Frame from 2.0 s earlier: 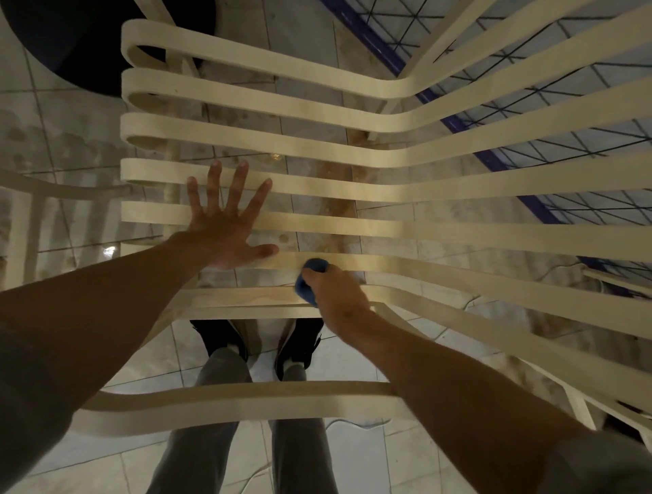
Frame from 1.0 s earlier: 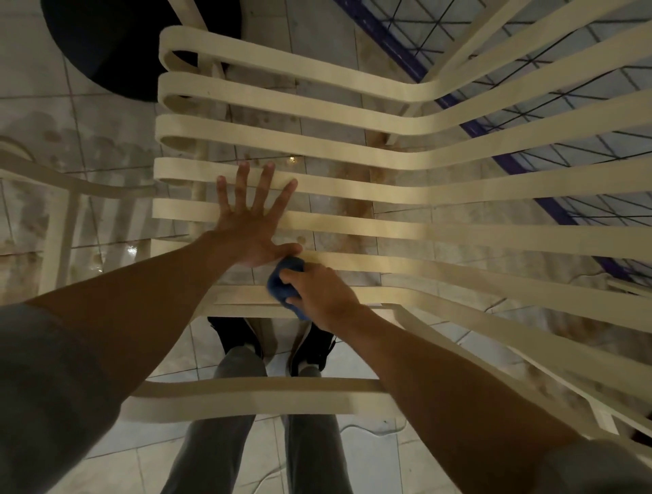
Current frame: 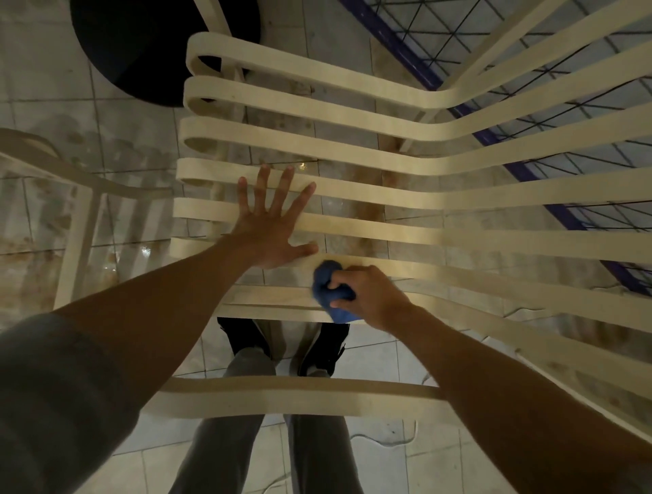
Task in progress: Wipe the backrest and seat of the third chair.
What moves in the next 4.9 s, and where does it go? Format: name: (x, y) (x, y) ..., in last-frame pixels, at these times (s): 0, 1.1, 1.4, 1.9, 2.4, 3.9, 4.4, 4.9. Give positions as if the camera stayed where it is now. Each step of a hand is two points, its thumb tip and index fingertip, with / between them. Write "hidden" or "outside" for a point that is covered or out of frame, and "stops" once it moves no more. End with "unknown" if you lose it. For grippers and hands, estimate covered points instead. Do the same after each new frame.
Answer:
blue rag: (331, 289) (195, 274) (219, 279) (185, 278) (301, 289) (385, 283) (315, 237) hidden
left hand: (317, 245)/(308, 180) (142, 236)/(177, 241) (156, 241)/(178, 246) (150, 238)/(184, 250) (150, 239)/(179, 243) (185, 253)/(184, 251) (342, 310)/(286, 221) unknown
right hand: (334, 302)/(333, 286) (198, 282)/(193, 268) (215, 293)/(212, 271) (179, 285)/(180, 273) (296, 304)/(291, 287) (386, 291)/(385, 274) (373, 192)/(365, 182) unknown

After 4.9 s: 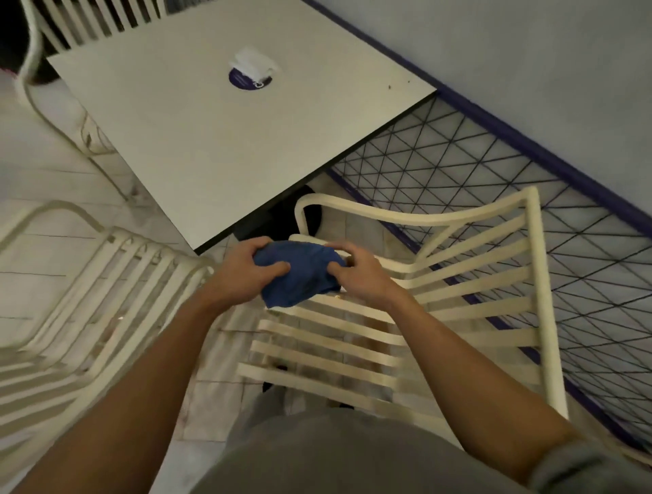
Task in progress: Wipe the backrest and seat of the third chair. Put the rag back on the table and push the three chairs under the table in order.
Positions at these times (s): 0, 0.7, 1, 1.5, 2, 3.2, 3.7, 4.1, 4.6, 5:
blue rag: (298, 271) (223, 190) (215, 186) stops
cream slatted armchair: (392, 326) (392, 326) (392, 326) (392, 326) (392, 326) (392, 326) (392, 326) (385, 323) (388, 303) (388, 292)
left hand: (286, 264)/(285, 256) (189, 174)/(186, 169) (192, 190)/(182, 182) (184, 194)/(173, 177) (255, 218)/(257, 205) (315, 374)/(303, 381) (315, 377)/(310, 377) (307, 370)/(303, 377) (302, 333)/(302, 337) (299, 297)/(299, 298)
right hand: (329, 264)/(323, 246) (239, 179)/(248, 160) (231, 167)/(228, 148) (254, 180)/(249, 164) (329, 231)/(322, 222) (490, 357)/(487, 338) (416, 385)/(414, 371) (390, 395)/(393, 397) (379, 368)/(382, 368) (362, 347)/(368, 344)

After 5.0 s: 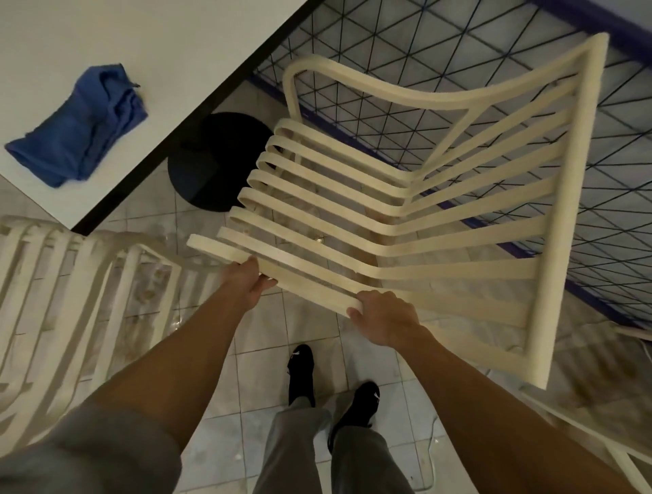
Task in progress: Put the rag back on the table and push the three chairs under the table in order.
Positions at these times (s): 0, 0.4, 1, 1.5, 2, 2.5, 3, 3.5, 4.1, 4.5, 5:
cream slatted armchair: (372, 229) (369, 213) (370, 195) (370, 186) (361, 187) stops
cream slatted armchair: (46, 326) (46, 326) (46, 326) (46, 326) (46, 326) (46, 326) (46, 326) (46, 326) (46, 326) (81, 339) (85, 336)
left hand: (261, 260)/(262, 260) (251, 225)/(249, 218) (241, 191)/(244, 180) (246, 183)/(231, 162) (234, 221)/(227, 195) (161, 348)/(145, 293) outside outside outside outside outside
right hand: (350, 306)/(358, 299) (329, 274)/(330, 260) (314, 238)/(319, 233) (307, 222)/(308, 216) (293, 228)/(289, 216) (255, 356)/(247, 319) outside outside outside outside outside

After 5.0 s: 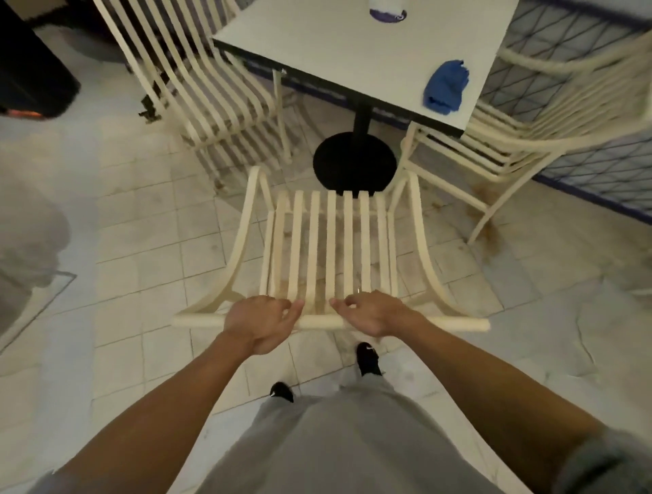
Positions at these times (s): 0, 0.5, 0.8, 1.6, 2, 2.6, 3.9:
cream slatted armchair: (328, 275) (328, 269) (323, 257) (332, 223) (338, 217) (333, 210) (337, 204)
left hand: (302, 301)/(288, 321) (300, 306)/(271, 326) (279, 273)/(256, 297) (303, 199)/(282, 224) (321, 182)/(294, 208) (302, 168)/(278, 193) (274, 137)/(267, 155)
right hand: (331, 297)/(343, 304) (336, 296)/(363, 323) (319, 273)/(346, 303) (344, 193)/(361, 225) (362, 176)/(376, 205) (339, 174)/(360, 200) (326, 165)/(330, 173)

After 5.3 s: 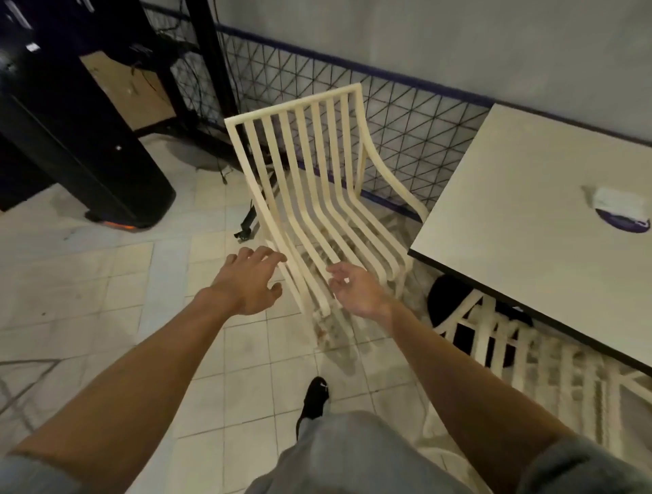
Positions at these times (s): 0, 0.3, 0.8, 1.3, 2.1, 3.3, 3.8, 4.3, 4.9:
cream slatted armchair: (328, 216) (328, 216) (328, 216) (328, 216) (326, 211) (327, 215) (334, 221) (336, 225) (342, 229)
left hand: (280, 283)/(283, 254) (258, 223)/(263, 205) (228, 169)/(239, 157) (221, 131)/(236, 122) (269, 106)/(284, 117) (273, 111)/(273, 110) (269, 124)/(264, 125) (274, 127)/(273, 135) (282, 132)/(273, 139)
right hand: (331, 278)/(327, 268) (306, 227)/(304, 222) (273, 190)/(276, 189) (258, 188)/(267, 198) (251, 106)/(269, 123) (246, 116)/(255, 125) (241, 139)/(259, 144) (261, 149)/(262, 171) (278, 166)/(284, 185)

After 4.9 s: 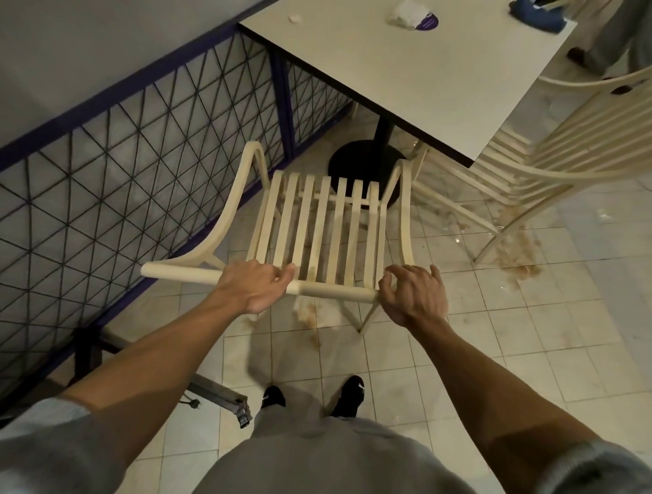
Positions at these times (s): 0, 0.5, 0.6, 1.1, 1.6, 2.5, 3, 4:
cream slatted armchair: (311, 255) (326, 233) (326, 229) (297, 200) (268, 173) (248, 152) (241, 147) (228, 149)
left hand: (295, 265)/(273, 293) (290, 236)/(274, 258) (287, 231)/(271, 252) (243, 196)/(231, 210) (207, 154)/(202, 164) (188, 128)/(184, 150) (189, 128)/(181, 148) (171, 128)/(166, 143)
right hand: (385, 274)/(388, 277) (409, 245)/(407, 248) (406, 239)/(404, 244) (353, 223)/(356, 239) (298, 192)/(305, 213) (266, 169)/(272, 192) (254, 171)/(262, 198) (226, 168)/(242, 202)

